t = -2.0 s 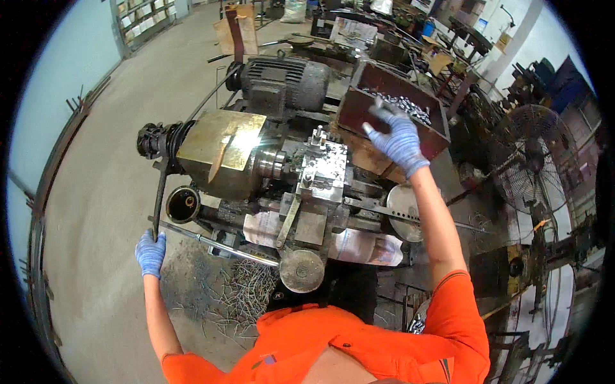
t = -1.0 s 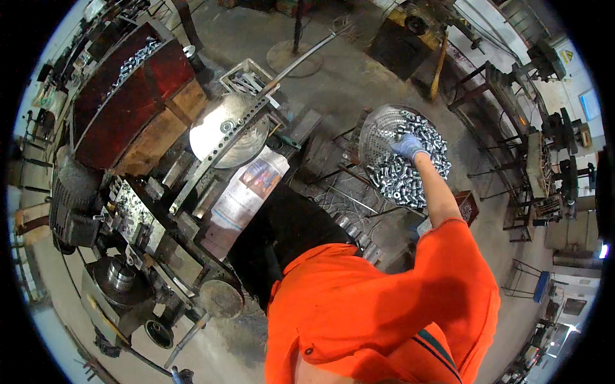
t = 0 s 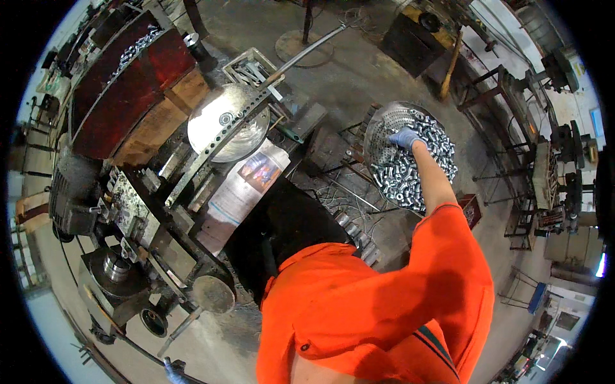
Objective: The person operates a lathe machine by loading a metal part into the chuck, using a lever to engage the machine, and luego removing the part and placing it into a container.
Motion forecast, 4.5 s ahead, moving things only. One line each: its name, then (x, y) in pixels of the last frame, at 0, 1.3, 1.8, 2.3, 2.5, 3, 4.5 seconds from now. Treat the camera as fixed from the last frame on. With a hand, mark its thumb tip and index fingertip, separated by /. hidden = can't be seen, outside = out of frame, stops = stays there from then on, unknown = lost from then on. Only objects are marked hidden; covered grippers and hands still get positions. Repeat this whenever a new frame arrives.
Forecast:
small cylindrical metal part: (393, 139) (186, 259) (167, 265) (115, 247) (124, 242) (120, 246) (122, 255)
long curved clamping lever: (142, 350) (179, 383) (179, 383) (179, 383) (174, 371) (179, 370) hidden
left hand: (165, 361)/(171, 361) (170, 267)/(189, 256) (164, 266)/(174, 263) (159, 352)/(155, 350) (189, 375)/(188, 376) (210, 373)/(210, 378) (120, 305)/(113, 303)
right hand: (385, 139)/(392, 137) (215, 285)/(191, 278) (193, 293)/(176, 282) (137, 271)/(130, 254) (136, 262)/(136, 240) (133, 269)/(128, 246) (270, 184)/(272, 178)

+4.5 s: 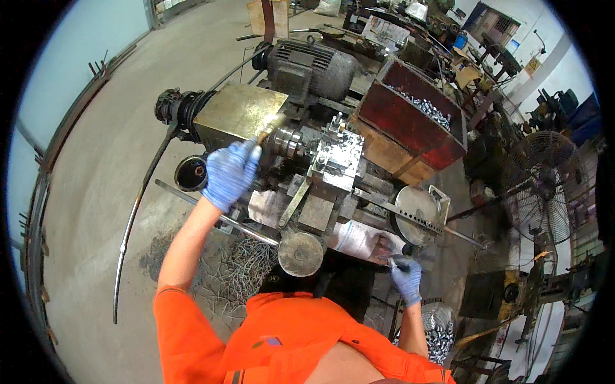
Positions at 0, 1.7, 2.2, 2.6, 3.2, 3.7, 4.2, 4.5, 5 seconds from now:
wooden-handled brush: (261, 136) (244, 125) stops
carriage feed lever with disc: (465, 237) (465, 237) (465, 237) (458, 235) (447, 281) (442, 289) stops
thin dark hand tool: (399, 265) (414, 265) hidden hidden hidden hidden hidden hidden hidden
left hand: (258, 150)/(255, 140) (211, 222)/(209, 221) (205, 204)/(203, 201) (166, 202)/(167, 199) (204, 185)/(197, 184) stops
right hand: (388, 262)/(392, 261) (408, 259)/(412, 260) (451, 242)/(457, 240) (448, 238)/(457, 232) (444, 278)/(449, 281) (447, 324)/(454, 328) (442, 326)/(451, 325) (442, 327)/(450, 332) (442, 327)/(450, 333)

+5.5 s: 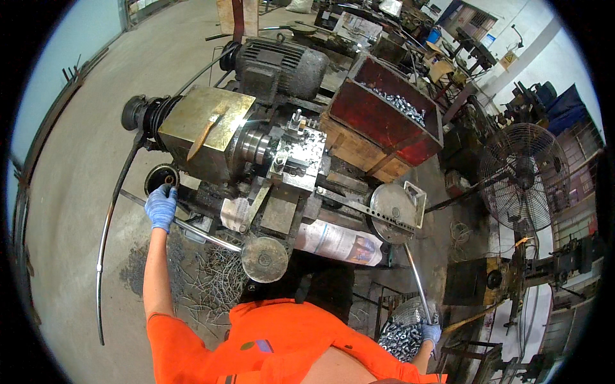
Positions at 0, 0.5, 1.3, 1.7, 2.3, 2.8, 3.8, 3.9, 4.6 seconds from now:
carriage feed lever with disc: (419, 286) (418, 286) (417, 287) (416, 288) (416, 293) (415, 297) (414, 299) (414, 299) (419, 285)
steel lathe tool carriage: (298, 156) (297, 157) (297, 158) (297, 157) (293, 156) (287, 156) stops
right hand: (422, 326)/(431, 327) (422, 324)/(431, 329) (421, 326)/(428, 330) (420, 326)/(428, 331) (420, 323)/(425, 333) (418, 330)/(423, 335) (414, 333)/(420, 337) (414, 334)/(420, 337) (411, 282)/(421, 279)

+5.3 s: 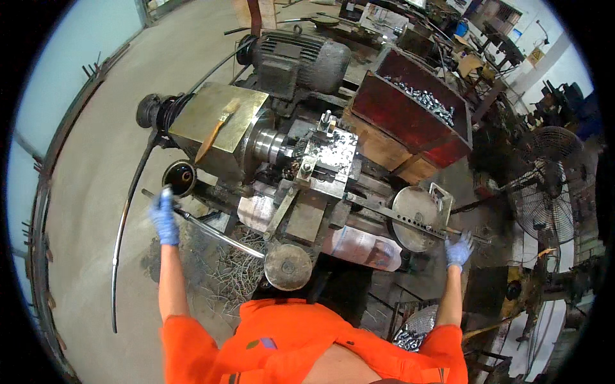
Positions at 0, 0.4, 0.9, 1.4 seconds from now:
thin dark hand tool: hidden (420, 272) (427, 269) (335, 156)
left hand: (169, 193)/(173, 191) (205, 226)/(202, 224) (216, 228)/(212, 226) (161, 219)/(157, 210)
right hand: (450, 239)/(466, 232) (428, 273)/(434, 273) (421, 264)/(425, 264) (330, 160)/(339, 162)

